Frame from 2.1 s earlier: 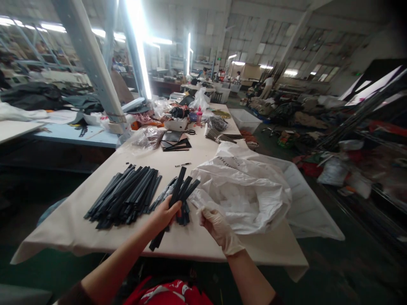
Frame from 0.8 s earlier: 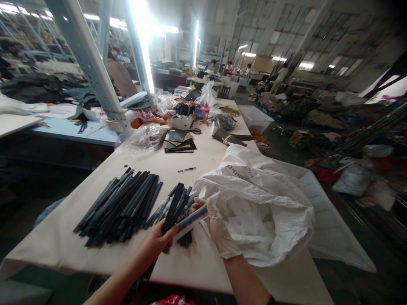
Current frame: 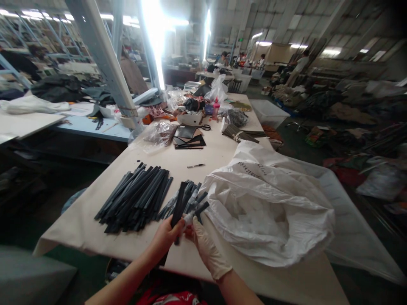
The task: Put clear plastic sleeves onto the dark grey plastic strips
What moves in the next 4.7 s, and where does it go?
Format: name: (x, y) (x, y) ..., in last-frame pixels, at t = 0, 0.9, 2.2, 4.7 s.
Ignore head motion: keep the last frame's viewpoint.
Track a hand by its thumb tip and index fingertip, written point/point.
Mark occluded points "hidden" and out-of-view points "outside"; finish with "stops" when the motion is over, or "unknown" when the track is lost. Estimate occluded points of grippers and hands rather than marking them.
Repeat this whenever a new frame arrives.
handful of dark grey plastic strips: (179, 213) (195, 221) (199, 236) (217, 212)
left hand: (182, 215)/(179, 221) (206, 220)/(198, 229) (211, 240)/(204, 244) (224, 217)/(220, 223)

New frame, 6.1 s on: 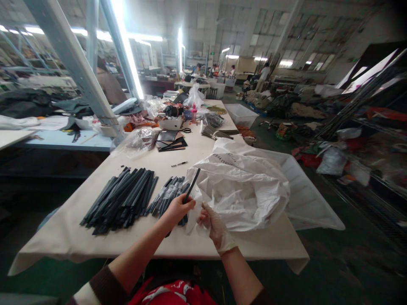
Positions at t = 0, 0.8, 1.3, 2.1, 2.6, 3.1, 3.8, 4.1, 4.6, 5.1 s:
handful of dark grey plastic strips: (186, 198) (183, 216) (179, 234) (180, 216) (177, 214) (182, 205) (183, 200) (169, 188) hidden hidden
bunch of clear plastic sleeves: (196, 212) (208, 211) (206, 208) (195, 207) (198, 210) (184, 218) (184, 205) (196, 199) (189, 202) (182, 197)
left hand: (196, 202)/(192, 205) (186, 216)/(187, 226) (181, 230)/(184, 248) (182, 218)/(182, 232) (176, 215)/(176, 209) (174, 210)/(175, 202) (179, 201)/(179, 207) (174, 187)/(174, 189) (180, 203)/(179, 209) (149, 194)/(147, 196)
right hand: (204, 203)/(202, 207) (214, 195)/(209, 202) (205, 194)/(204, 200) (189, 210)/(192, 217) (193, 201)/(188, 208) (183, 203)/(184, 212) (188, 190)/(184, 195) (196, 188)/(194, 187) (193, 196)/(190, 199) (179, 197)/(181, 199)

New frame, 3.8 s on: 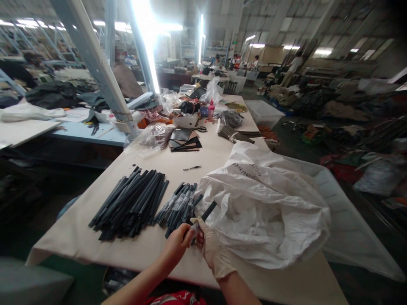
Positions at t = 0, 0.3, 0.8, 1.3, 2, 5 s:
handful of dark grey plastic strips: (196, 226) (181, 204) hidden hidden hidden hidden
handful of dark grey plastic strips: hidden hidden hidden hidden (154, 209) (180, 250)
bunch of clear plastic sleeves: (198, 235) (213, 229) (206, 236) (196, 227) (200, 212) hidden
left hand: (192, 227)/(192, 234) (187, 205)/(186, 205) (194, 239)/(192, 244) (157, 206)/(156, 208) (162, 205)/(161, 209) (195, 247)/(190, 249)
right hand: (204, 216)/(198, 219) (215, 214)/(211, 211) (212, 230)/(207, 231) (194, 228)/(196, 229) (203, 205)/(204, 209) unknown

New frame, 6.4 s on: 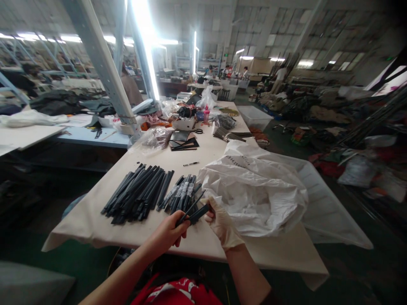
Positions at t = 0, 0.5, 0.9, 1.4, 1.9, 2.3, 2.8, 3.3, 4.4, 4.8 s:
handful of dark grey plastic strips: (183, 219) (180, 216) (185, 208) (186, 200) (177, 193) (182, 204) (189, 204) (192, 222) (194, 209) (193, 201)
bunch of clear plastic sleeves: (210, 208) (211, 207) (216, 199) (200, 201) (203, 189) (206, 194) (205, 203) (214, 202) (199, 210) hidden
left hand: (189, 221)/(186, 224) (187, 217)/(184, 221) (191, 210)/(190, 206) (189, 203)/(184, 210) (183, 190)/(183, 196) (191, 192)/(191, 200) (199, 202)/(196, 204) (195, 225)/(196, 233) (191, 213)/(187, 222) (181, 204)/(180, 211)
right hand: (211, 197)/(207, 203) (207, 200)/(207, 210) (205, 197)/(206, 207) (206, 188)/(199, 193) (207, 183)/(203, 184) (209, 186)/(204, 186) (211, 198)/(202, 198) (218, 196)/(216, 202) (203, 197)/(191, 198) (191, 193)/(187, 196)

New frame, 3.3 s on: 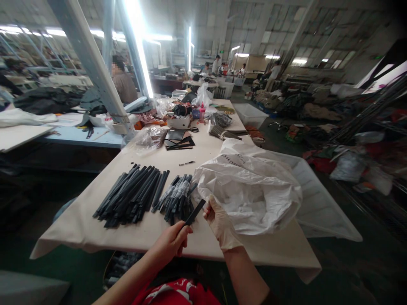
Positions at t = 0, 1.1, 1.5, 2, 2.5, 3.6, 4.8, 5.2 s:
handful of dark grey plastic strips: (184, 226) (187, 212) (187, 203) hidden hidden hidden hidden hidden
bundle of sleeved dark grey strips: (178, 197) (178, 197) (178, 197) (176, 195) (173, 206) (99, 290) (80, 297) hidden
bunch of clear plastic sleeves: (208, 204) (192, 213) hidden hidden hidden hidden hidden hidden
left hand: (188, 229)/(189, 237) (183, 216)/(179, 226) (174, 207)/(173, 214) (174, 181)/(170, 185) (171, 200)/(175, 198) (101, 293)/(104, 294) outside (115, 277)/(126, 263)
right hand: (211, 197)/(210, 203) (196, 199)/(184, 201) (185, 195)/(180, 198) unknown

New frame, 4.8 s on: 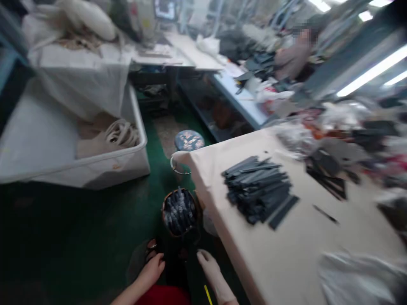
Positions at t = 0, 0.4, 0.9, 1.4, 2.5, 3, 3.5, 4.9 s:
left hand: (163, 264)/(167, 258) outside unknown

